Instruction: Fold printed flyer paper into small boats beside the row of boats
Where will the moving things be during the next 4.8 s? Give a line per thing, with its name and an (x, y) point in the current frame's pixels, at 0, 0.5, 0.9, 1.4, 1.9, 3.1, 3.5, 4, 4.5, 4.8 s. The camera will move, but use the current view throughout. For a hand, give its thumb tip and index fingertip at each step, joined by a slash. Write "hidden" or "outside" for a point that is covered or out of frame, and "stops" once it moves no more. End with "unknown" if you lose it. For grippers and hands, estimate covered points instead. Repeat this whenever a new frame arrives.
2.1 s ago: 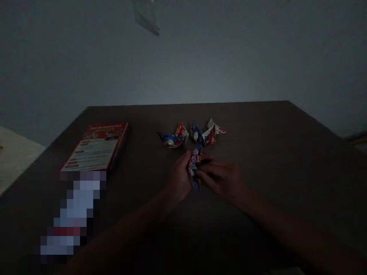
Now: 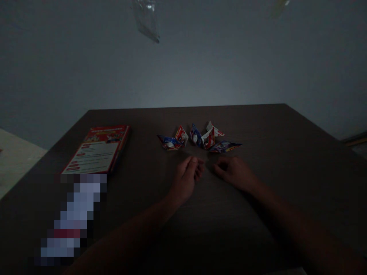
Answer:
colorful printed flyer: (96, 150) (96, 150) (96, 150) (96, 149) hidden (209, 185) (211, 182) (211, 178) stops
left hand: (197, 157)/(204, 164) (198, 169)/(200, 172) (165, 162)/(164, 162) (116, 162)/(110, 166) unknown

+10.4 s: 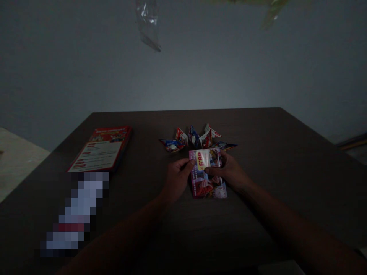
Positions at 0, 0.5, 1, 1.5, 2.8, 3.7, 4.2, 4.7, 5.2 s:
colorful printed flyer: (208, 173) (208, 174) (208, 174) (207, 171) (201, 168) (200, 166) (201, 167) (202, 168) (204, 169)
left hand: (196, 161)/(199, 161) (196, 161)/(199, 160) (198, 163)/(199, 162) (204, 171)/(204, 168) (198, 166)/(198, 162) (197, 164)/(196, 160) (197, 165)/(197, 161) (198, 166)/(198, 162) (199, 167)/(199, 164)
right hand: (206, 171)/(208, 155) (205, 171)/(209, 156) (206, 170)/(209, 155) (207, 170)/(209, 154) (212, 165)/(212, 151) (214, 163)/(215, 166) (215, 161)/(214, 164) (217, 160)/(215, 159) (217, 156)/(216, 157)

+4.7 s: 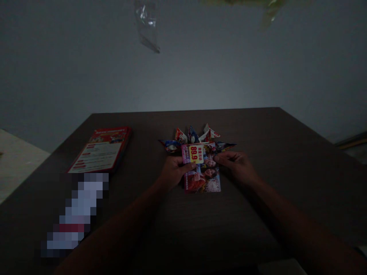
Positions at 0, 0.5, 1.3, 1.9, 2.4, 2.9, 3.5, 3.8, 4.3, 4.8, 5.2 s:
colorful printed flyer: (201, 167) (202, 169) (204, 171) (203, 170) (197, 162) (196, 160) (194, 157) stops
left hand: (197, 166)/(197, 162) (198, 166)/(198, 164) (201, 169)/(201, 165) (199, 168)/(200, 164) (194, 161)/(193, 158) (192, 159)/(191, 156) (189, 156)/(188, 154) stops
right hand: (215, 159)/(213, 159) (216, 156)/(215, 156) (219, 152)/(218, 153) (218, 153)/(216, 152) (213, 160)/(210, 164) (212, 162)/(209, 165) (211, 166)/(211, 167) stops

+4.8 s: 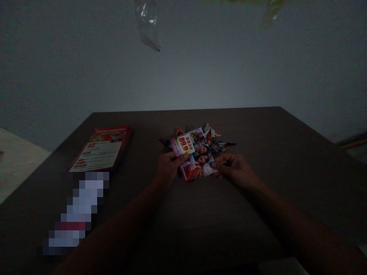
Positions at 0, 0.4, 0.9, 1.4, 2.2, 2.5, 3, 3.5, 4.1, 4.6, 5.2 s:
colorful printed flyer: (194, 155) (194, 156) (196, 158) (199, 162) (200, 159) (201, 156) (205, 163) (203, 165) (199, 184) (204, 184) (204, 184)
left hand: (190, 155)/(188, 153) (189, 155)/(189, 152) (192, 157)/(190, 155) (195, 162)/(194, 159) (194, 160)/(195, 156) (193, 162)/(193, 157) (197, 167)/(197, 162) (198, 172)/(199, 163) (188, 160)/(186, 147) (202, 183)/(205, 178) (206, 185)/(208, 180)
right hand: (210, 166)/(214, 167) (211, 165)/(213, 167) (216, 157)/(213, 159) (213, 159)/(214, 161) (214, 158)/(215, 160) (213, 160)/(214, 157) (214, 169)/(213, 159) (214, 165)/(209, 159) (207, 182)/(209, 175) (211, 174)/(214, 174) (213, 178)/(212, 176)

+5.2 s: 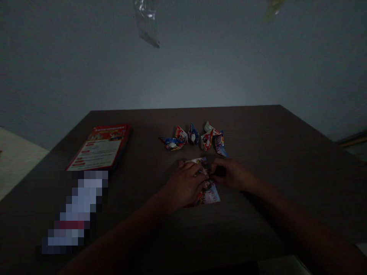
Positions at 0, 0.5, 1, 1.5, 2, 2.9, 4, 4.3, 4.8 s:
colorful printed flyer: (205, 183) (204, 184) (205, 184) (206, 185) (205, 185) (206, 182) (206, 170) stops
left hand: (206, 185)/(209, 180) (206, 185)/(209, 179) (206, 185)/(210, 179) (207, 186)/(210, 181) (206, 185)/(209, 180) (212, 210)/(210, 177) (198, 165)/(198, 162) (200, 165)/(199, 167) (203, 170)/(204, 168)
right hand: (214, 178)/(213, 175) (214, 181)/(211, 171) (210, 168)/(210, 165) (207, 162)/(209, 158) (214, 186)/(207, 162) (221, 203)/(203, 165) (219, 162)/(218, 162) (214, 168)/(215, 168) (214, 167)/(216, 170)

